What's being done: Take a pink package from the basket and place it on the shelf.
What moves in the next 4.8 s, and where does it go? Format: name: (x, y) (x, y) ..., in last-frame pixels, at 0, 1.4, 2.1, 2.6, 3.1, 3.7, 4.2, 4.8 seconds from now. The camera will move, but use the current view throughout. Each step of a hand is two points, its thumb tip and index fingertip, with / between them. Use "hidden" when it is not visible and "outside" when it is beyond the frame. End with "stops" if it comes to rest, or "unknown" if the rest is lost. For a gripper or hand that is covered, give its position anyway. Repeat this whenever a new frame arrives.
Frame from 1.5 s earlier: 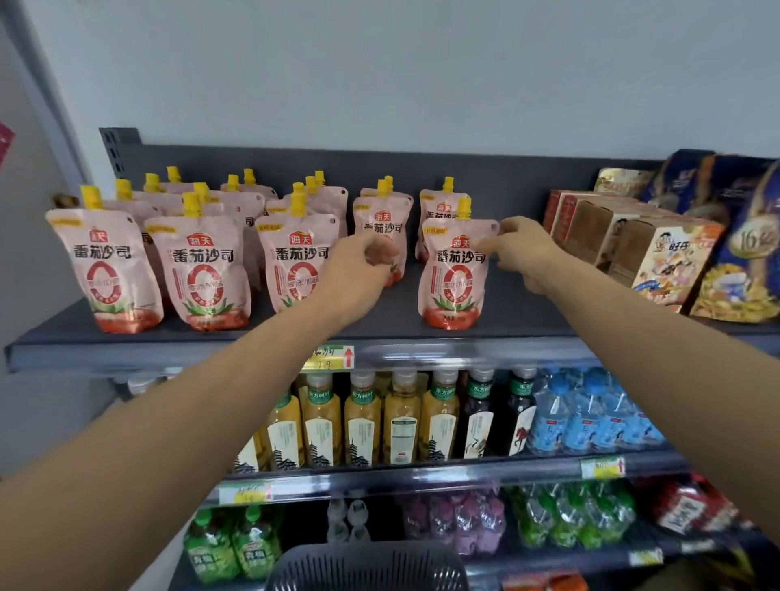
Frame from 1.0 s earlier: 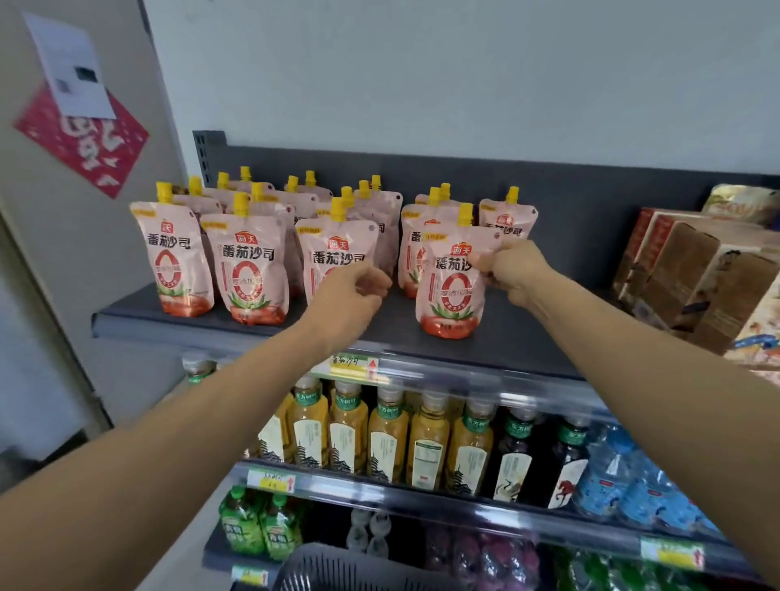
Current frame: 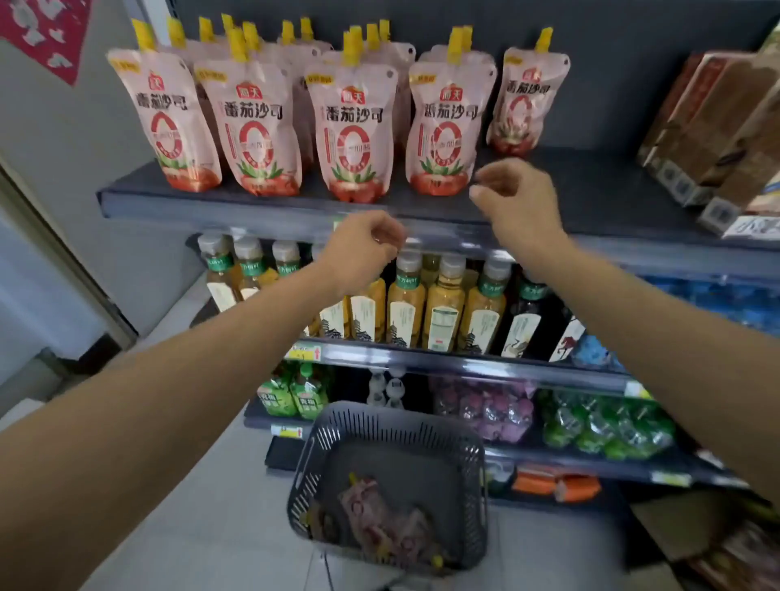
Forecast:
pink ketchup pouch with yellow cap: (364, 511) (364, 511) (379, 508) (397, 510) (392, 504) (376, 450) (384, 280) (434, 123)
pink ketchup pouch with yellow cap: (408, 535) (398, 520) (415, 473) (425, 479) (432, 482) (451, 415) (550, 236) (616, 105)
left hand: (391, 246)/(406, 235) (351, 506)/(344, 499) (366, 497)/(365, 500) (382, 496)/(388, 490) (381, 489)/(383, 495) (376, 403)/(370, 412) (398, 205)/(376, 204) (446, 38)/(439, 57)
right hand: (473, 186)/(472, 175) (378, 563)/(368, 530) (425, 484)/(423, 454) (433, 491)/(439, 483) (444, 484)/(446, 478) (468, 383)/(470, 383) (567, 170)/(568, 171) (654, 44)/(658, 40)

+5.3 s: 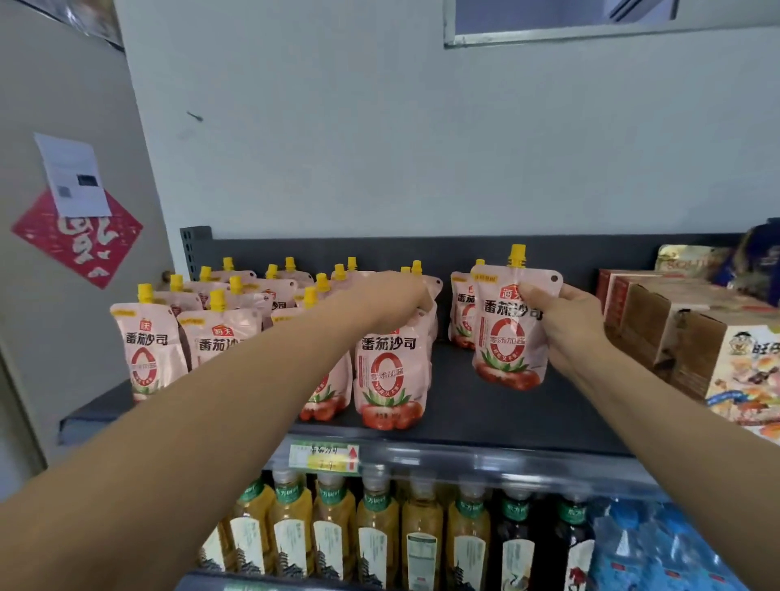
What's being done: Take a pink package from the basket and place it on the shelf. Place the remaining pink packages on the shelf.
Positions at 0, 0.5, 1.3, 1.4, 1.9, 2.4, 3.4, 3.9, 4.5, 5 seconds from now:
pink ketchup pouch with yellow cap: (513, 327) (491, 329) (485, 326) (483, 322) (479, 321) stops
left hand: (394, 300)/(406, 315) (405, 310)/(412, 325) (459, 285)/(471, 284) (463, 282)/(474, 282) (469, 292)/(482, 291) (487, 360)/(494, 356) outside outside outside outside
right hand: (519, 286)/(519, 284) (499, 290)/(499, 288) (495, 292)/(495, 291) (489, 294)/(489, 292) (486, 318)/(487, 307) (506, 327)/(503, 317) outside outside outside outside

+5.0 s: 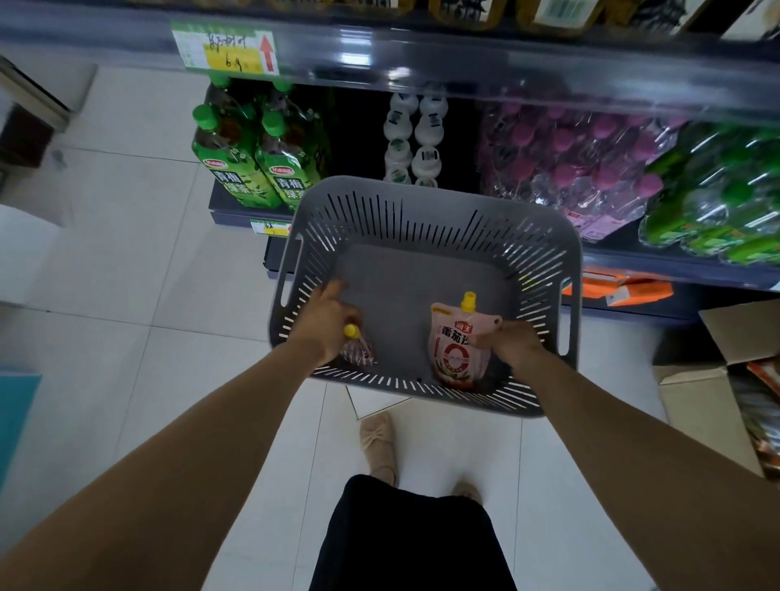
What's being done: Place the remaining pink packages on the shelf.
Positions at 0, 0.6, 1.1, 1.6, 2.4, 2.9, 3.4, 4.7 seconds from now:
pink ketchup pouch with yellow cap: (356, 350) (388, 287) (433, 72) hidden hidden hidden hidden hidden
pink ketchup pouch with yellow cap: (459, 347) (517, 264) outside hidden hidden hidden hidden hidden
left hand: (344, 328)/(359, 323) (366, 279)/(359, 268) outside unknown
right hand: (468, 343)/(479, 334) (535, 260)/(537, 245) unknown

